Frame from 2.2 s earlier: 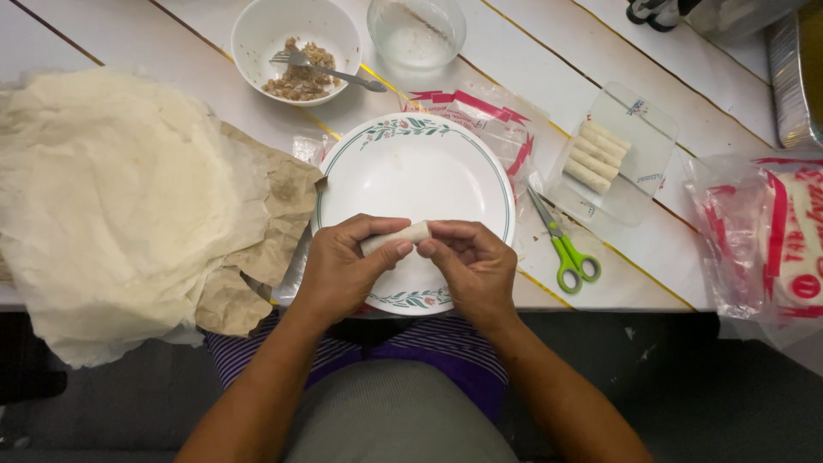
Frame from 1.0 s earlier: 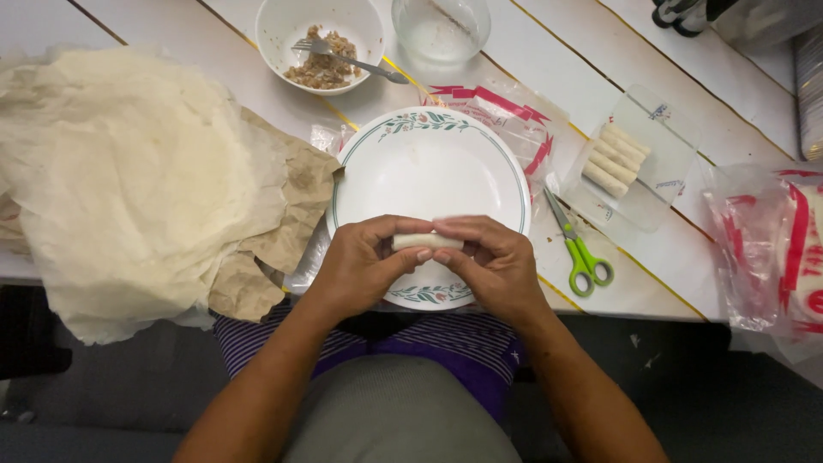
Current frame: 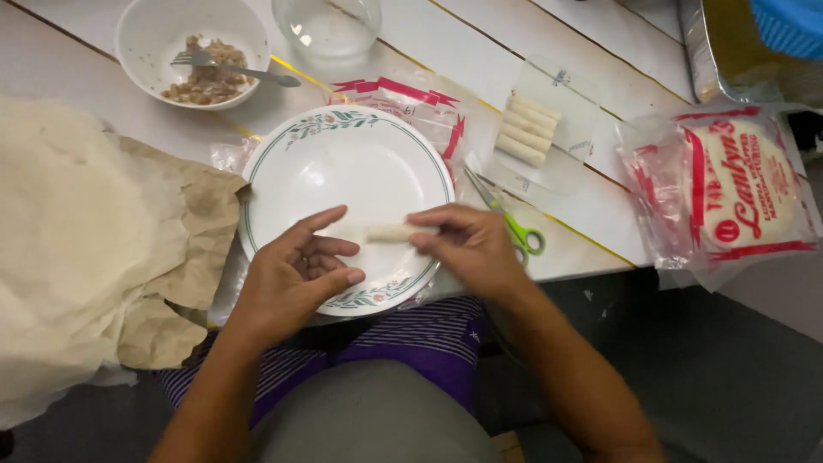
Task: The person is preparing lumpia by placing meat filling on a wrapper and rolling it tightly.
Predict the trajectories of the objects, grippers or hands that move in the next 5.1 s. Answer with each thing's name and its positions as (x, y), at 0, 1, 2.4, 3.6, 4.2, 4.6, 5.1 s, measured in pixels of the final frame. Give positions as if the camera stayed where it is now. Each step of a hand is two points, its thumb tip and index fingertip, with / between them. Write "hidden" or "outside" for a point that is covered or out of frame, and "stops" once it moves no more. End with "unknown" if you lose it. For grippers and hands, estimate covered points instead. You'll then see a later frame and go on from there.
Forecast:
rolled lumpia: (401, 234) (515, 160) (520, 167) stops
left hand: (357, 280)/(340, 209) (350, 269)/(329, 210) (343, 263)/(330, 210) (348, 268)/(339, 217) (219, 237)/(188, 183) (124, 289)/(77, 246) (101, 330)/(60, 269)
right hand: (411, 240)/(412, 218) (529, 167)/(527, 155) (558, 120)/(569, 105) (450, 182)/(451, 168) (406, 226)/(408, 203) (360, 238)/(356, 223) (263, 262)/(244, 247)

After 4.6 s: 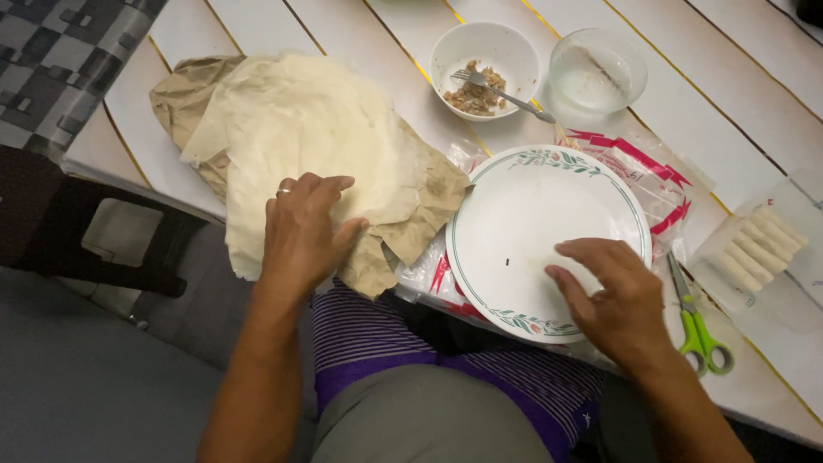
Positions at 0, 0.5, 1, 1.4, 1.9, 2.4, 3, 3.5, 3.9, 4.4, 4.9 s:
single thin lumpia wrapper: hidden hidden (349, 184) (359, 186) (363, 190) (357, 192) (324, 178) (316, 209) (322, 215) (316, 215) (421, 154)
left hand: (359, 227)/(350, 184) (334, 249)/(337, 195) (319, 231)/(319, 194) (318, 222)/(309, 190) (339, 233)/(344, 205) (294, 208)/(284, 185) (340, 239)/(348, 225) (313, 224)/(290, 185) (307, 230)/(292, 187) (288, 226)/(265, 190) (278, 215)/(228, 172)
right hand: (555, 267)/(559, 253) (475, 251)/(470, 234) (364, 221)/(369, 219) (380, 239)/(375, 234) (373, 256)/(368, 243) (372, 248)/(371, 235) (357, 230)/(361, 227) (341, 250)/(348, 225) (342, 207)/(339, 179) (346, 165)/(348, 160) (464, 105)/(467, 104)

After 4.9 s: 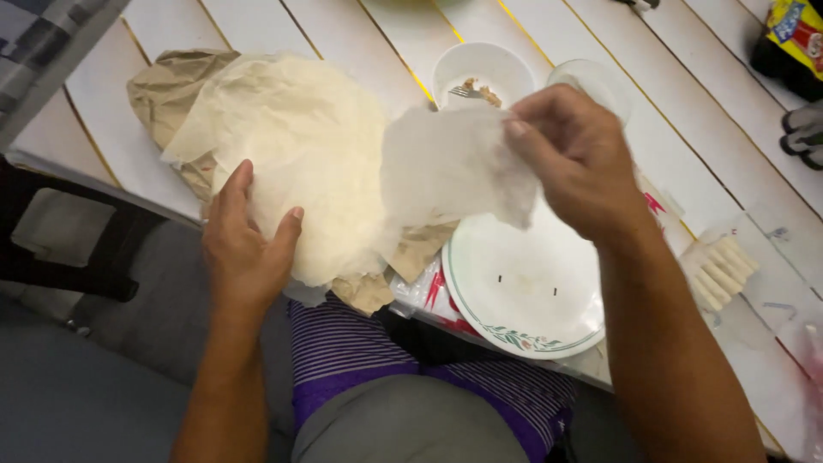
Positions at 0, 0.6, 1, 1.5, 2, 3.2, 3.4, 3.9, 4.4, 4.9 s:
single thin lumpia wrapper: (457, 167) (513, 244) (504, 261) (527, 268) (534, 281) (539, 273) (540, 264) (544, 257) (534, 255) (533, 256)
left hand: (293, 214)/(244, 165) (458, 250)/(442, 192) (467, 233)/(459, 230) (488, 240)/(486, 236) (513, 248)/(516, 243) (524, 227)/(534, 182) (519, 223)/(534, 194) (528, 205)/(539, 178) (495, 260)/(506, 246) (515, 326)/(508, 309)
right hand: (508, 125)/(512, 125) (566, 198)/(558, 188) (576, 245)/(572, 218) (580, 262)/(581, 242) (582, 291)/(590, 257) (580, 281)/(595, 286) (579, 282)/(586, 278) (593, 254)/(593, 248) (590, 259)/(596, 255) (587, 261)/(602, 246)

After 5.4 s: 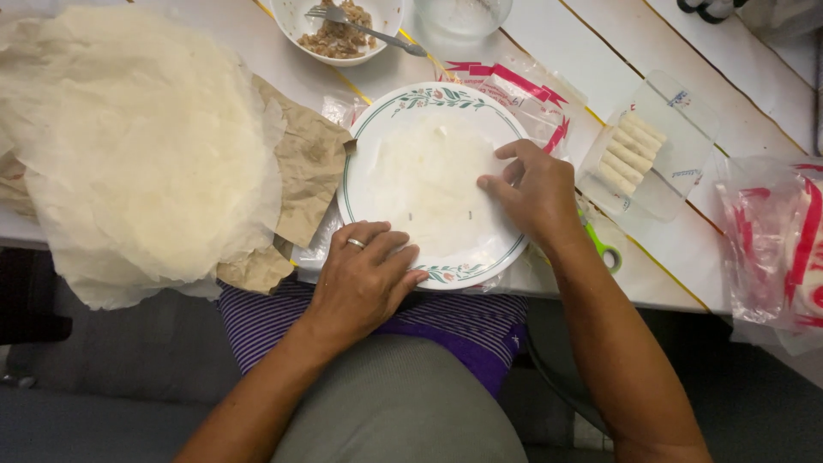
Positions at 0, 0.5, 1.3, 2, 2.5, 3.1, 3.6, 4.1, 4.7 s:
single thin lumpia wrapper: (433, 189) (433, 189) (433, 189) (433, 189) (433, 189) (432, 187) (446, 189) (475, 214) (451, 175)
left hand: (424, 270)/(415, 252) (430, 287)/(415, 251) (430, 288)/(417, 250) (431, 288)/(415, 250) (429, 288)/(416, 250) (431, 289)/(416, 250) (423, 252)/(425, 215) (478, 182)/(467, 185) (402, 179)/(395, 159)
right hand: (488, 176)/(501, 157) (489, 176)/(502, 157) (490, 178)/(504, 158) (491, 178)/(505, 159) (491, 179)/(503, 158) (493, 183)/(494, 164) (489, 199)/(487, 151) (493, 199)/(508, 138) (490, 161)/(496, 142)

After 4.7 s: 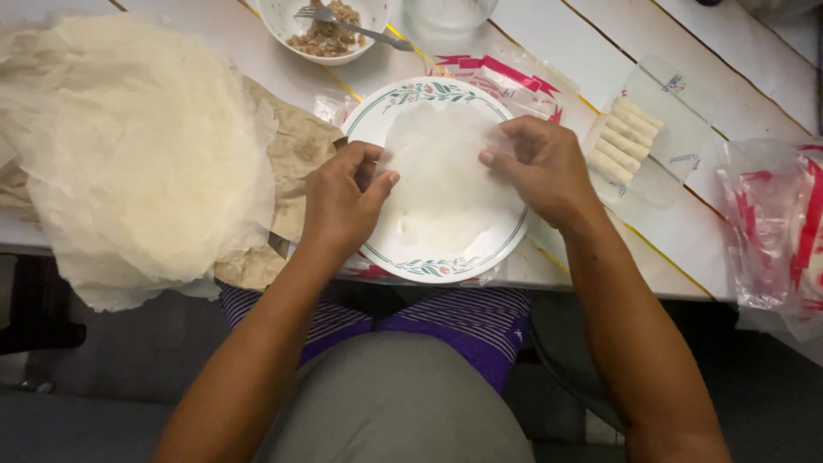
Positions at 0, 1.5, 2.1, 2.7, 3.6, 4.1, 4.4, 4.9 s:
left hand: (391, 175)/(384, 156) (388, 201)/(395, 181) (388, 201)/(394, 184) (376, 188)/(389, 180) (373, 200)/(390, 170) (374, 200)/(390, 172) stops
right hand: (478, 154)/(483, 135) (484, 155)/(489, 114) (485, 152)/(494, 113) (484, 152)/(491, 116) (483, 162)/(490, 119) (485, 164)/(491, 121) (491, 161)/(497, 116) (498, 162)/(505, 123)

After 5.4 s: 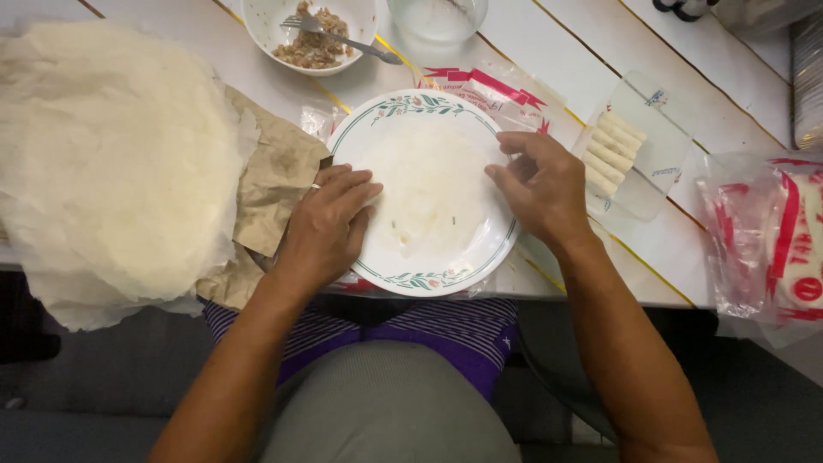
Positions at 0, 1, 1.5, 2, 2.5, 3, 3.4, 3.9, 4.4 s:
metal fork: (341, 40) (330, 34) (366, 30) (388, 18) (413, 5) (372, 33) (350, 30) (350, 43) (350, 35)
portion of meat filling: hidden hidden hidden hidden hidden hidden (308, 37) (302, 40) (288, 19)
left hand: (366, 208)/(380, 191) (366, 206)/(371, 188) (359, 200)/(364, 172) (334, 191)/(342, 157) (339, 196)/(346, 164) stops
right hand: (494, 168)/(500, 138) (368, 74)/(358, 39) (429, 61)/(404, 53) (466, 15)/(480, 23) (443, 28)/outside (398, 41)/(378, 37) (379, 35)/(359, 33) (363, 43)/(351, 47) (380, 42)/(361, 40)

